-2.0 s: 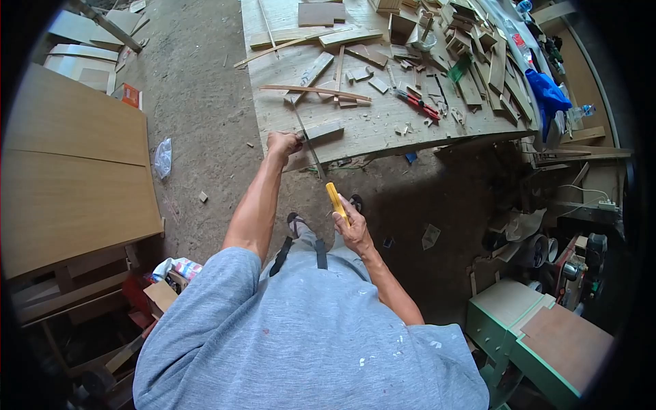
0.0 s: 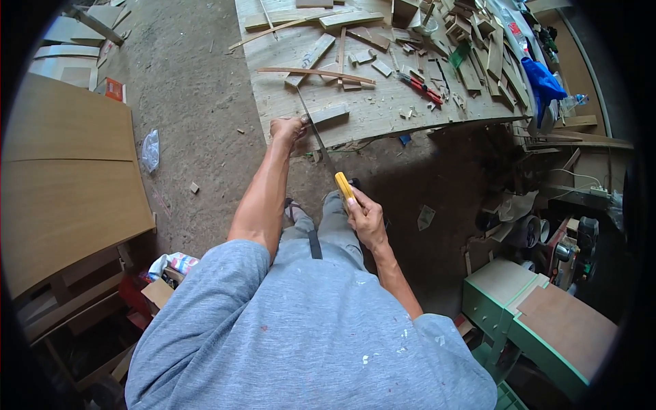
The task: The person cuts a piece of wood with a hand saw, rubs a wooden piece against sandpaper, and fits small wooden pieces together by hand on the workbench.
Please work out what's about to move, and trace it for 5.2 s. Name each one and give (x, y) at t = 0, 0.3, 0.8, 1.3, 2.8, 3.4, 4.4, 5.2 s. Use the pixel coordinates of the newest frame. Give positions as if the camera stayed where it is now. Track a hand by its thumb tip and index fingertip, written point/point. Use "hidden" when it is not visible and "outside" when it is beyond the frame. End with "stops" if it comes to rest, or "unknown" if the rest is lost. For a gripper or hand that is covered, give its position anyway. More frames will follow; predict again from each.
hand saw with yellow handle: (331, 164) (332, 167) (351, 209) (410, 173) (364, 195) (306, 227) (273, 167) (261, 174)
pale rectangular wood block: (328, 115) (328, 115) (328, 115) (328, 115) (321, 133) (297, 137) hidden hidden
small notched wooden piece: (304, 121) (306, 123) (305, 123) (291, 121) hidden hidden (326, 154) (324, 157)
left hand: (304, 121)/(302, 122) (301, 124)/(297, 123) (304, 122)/(302, 122) (289, 125)/(289, 114) (316, 136)/(327, 133) (306, 141)/(322, 134) (316, 154)/(330, 149) (320, 151)/(327, 146)
right hand: (349, 203)/(347, 190) (352, 205)/(349, 193) (374, 251)/(373, 237) (424, 219)/(420, 205) (349, 238)/(359, 223) (282, 256)/(301, 247) (229, 178)/(257, 191) (217, 191)/(238, 190)

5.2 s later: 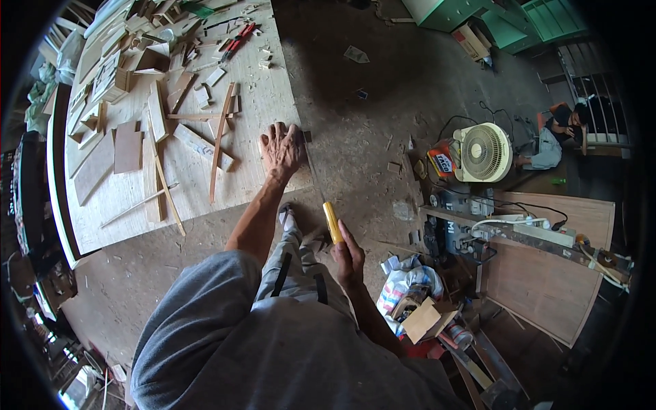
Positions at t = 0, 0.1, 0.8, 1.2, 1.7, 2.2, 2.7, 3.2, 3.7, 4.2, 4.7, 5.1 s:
hand saw with yellow handle: (324, 197) (324, 195) (319, 187) (320, 177) (319, 181) (320, 168) (319, 171) (310, 158) (309, 152) (310, 143) (305, 129) (302, 132)
left hand: (298, 139)/(293, 133) (298, 138)/(293, 133) (299, 133)/(292, 131) (299, 135)/(293, 130) (299, 133)/(291, 130) (300, 137)/(293, 131) (298, 138)/(292, 131) (293, 120)/(283, 117) (288, 121)/(276, 109) stops
right hand: (340, 243)/(338, 222) (341, 242)/(339, 222) (336, 232)/(340, 211) (334, 220)/(337, 199) (337, 222)/(341, 201) (335, 212)/(340, 193) (332, 211)/(338, 191) (323, 196)/(330, 176) (321, 188)/(332, 169) (319, 185)/(329, 159) (315, 156)/(326, 144) (307, 154)/(316, 144)

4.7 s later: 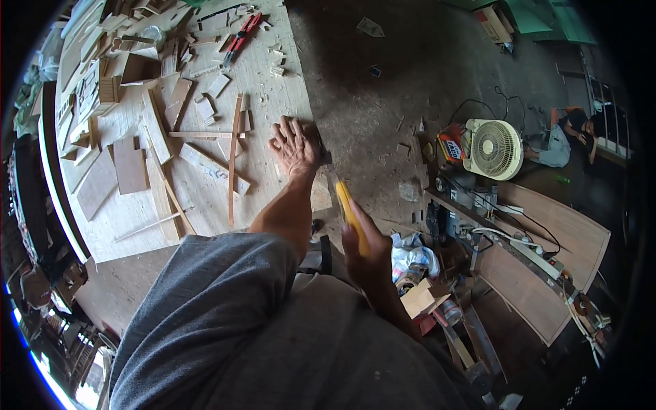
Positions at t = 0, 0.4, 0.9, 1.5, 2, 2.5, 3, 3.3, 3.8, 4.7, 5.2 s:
hand saw with yellow handle: (337, 184) (333, 186) (340, 172) (337, 165) (342, 175) (344, 196) (337, 188) (337, 188) (340, 189) (341, 181) (337, 172)
right hand: (348, 225)/(357, 199) (340, 218)/(346, 197) (345, 206)/(350, 185) (343, 201)/(348, 180) (341, 209)/(345, 189) (346, 230)/(351, 206) (342, 218)/(345, 193) (345, 220)/(349, 194) (345, 223)/(348, 199) (344, 215)/(347, 193) (340, 203)/(345, 181)

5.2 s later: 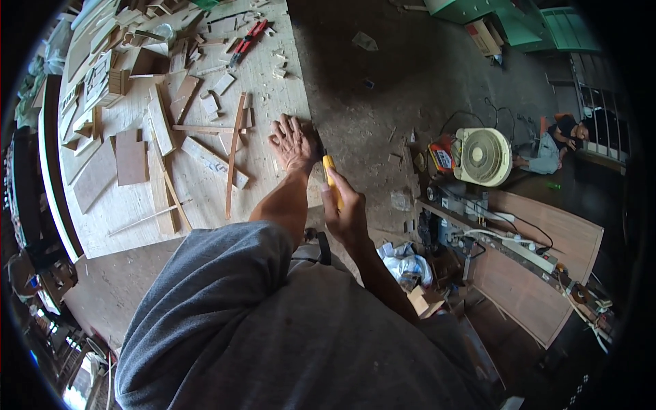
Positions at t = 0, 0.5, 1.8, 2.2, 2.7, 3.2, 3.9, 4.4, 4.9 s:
hand saw with yellow handle: (327, 162) (326, 165) (327, 167) (329, 168) (329, 193) (335, 190) (336, 199) (334, 187) (335, 206)
left hand: (308, 135)/(291, 116) (301, 132)/(288, 119) (300, 134)/(286, 117) (301, 132)/(288, 116) (294, 134)/(281, 117) (299, 132)/(288, 117) (295, 132)/(283, 118) (300, 127)/(291, 112) (296, 133)/(286, 119)
right hand: (330, 191)/(335, 171) (331, 197)/(333, 178) (333, 196)/(334, 178) (337, 200)/(339, 181) (340, 224)/(341, 202) (345, 224)/(342, 206) (348, 237)/(346, 218) (340, 223)/(341, 202) (346, 245)/(344, 224)

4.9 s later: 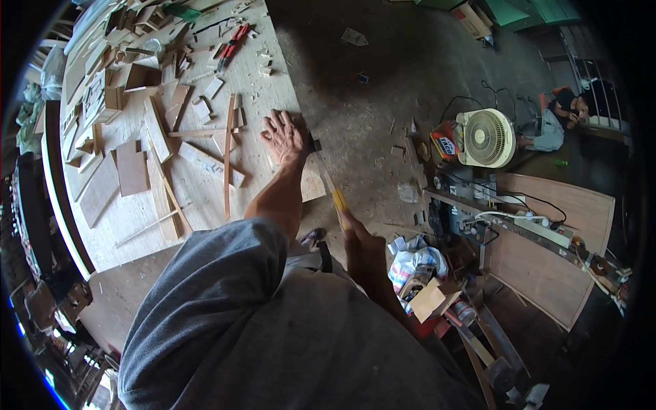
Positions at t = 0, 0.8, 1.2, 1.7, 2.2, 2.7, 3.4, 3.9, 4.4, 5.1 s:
hand saw with yellow handle: (334, 189) (336, 192) (332, 205) (316, 220) (318, 217) (319, 231) (312, 195) (394, 189) (403, 107) outside
small notched wooden piece: (314, 146) (312, 142) (313, 138) (278, 133) (279, 123) (273, 124) (267, 124) (308, 149) (286, 112) (265, 97)
left hand: (295, 124)/(283, 112) (293, 119)/(282, 108) (304, 124)/(300, 123) (282, 133)/(277, 133) (278, 125)/(273, 126) (276, 131)/(272, 129) (271, 125)/(269, 126) (314, 156)/(311, 147) (288, 117)/(281, 99) (270, 95)/(260, 89)
right hand: (348, 228)/(346, 207) (352, 228)/(350, 209) (342, 245)/(345, 223) (328, 257)/(333, 237) (330, 249)/(330, 230) (331, 259)/(331, 239) (339, 239)/(337, 217) (408, 236)/(413, 213) (440, 140)/(430, 122) (364, 23)/(354, 8)

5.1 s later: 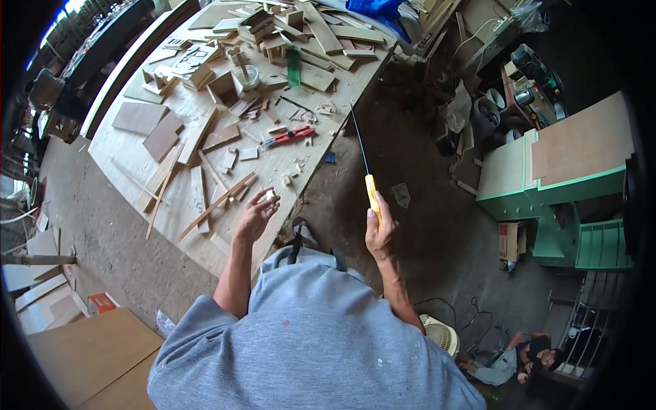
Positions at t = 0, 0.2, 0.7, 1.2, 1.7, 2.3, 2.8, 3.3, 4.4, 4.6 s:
hand saw with yellow handle: (368, 172) (377, 130) (355, 54) (333, 53) stops
small notched wooden piece: (270, 197) (285, 173) (252, 228) (291, 201) (328, 158) hidden hidden hidden hidden hidden
blue sandpaper sheet: (330, 158) (330, 158) (330, 158) (330, 158) (330, 158) (330, 158) (330, 158) (330, 163) (394, 84) (370, 61)
left hand: (273, 199)/(274, 188) (290, 174)/(287, 164) (260, 217)/(250, 222) (296, 193)/(289, 201) (334, 162)/(325, 161) (343, 159)/(343, 155) (329, 166)/(330, 163) (326, 161)/(325, 160) (378, 85)/(381, 82) (357, 64)/(356, 58)
right hand: (373, 211)/(378, 193) (378, 166)/(383, 149) (352, 81)/(352, 67) (325, 82)/(325, 70) (379, 105)/(382, 93) (363, 162)/(361, 143) (353, 171)/(349, 155) (349, 172)/(345, 158) (398, 88)/(395, 82) (379, 64)/(374, 58)

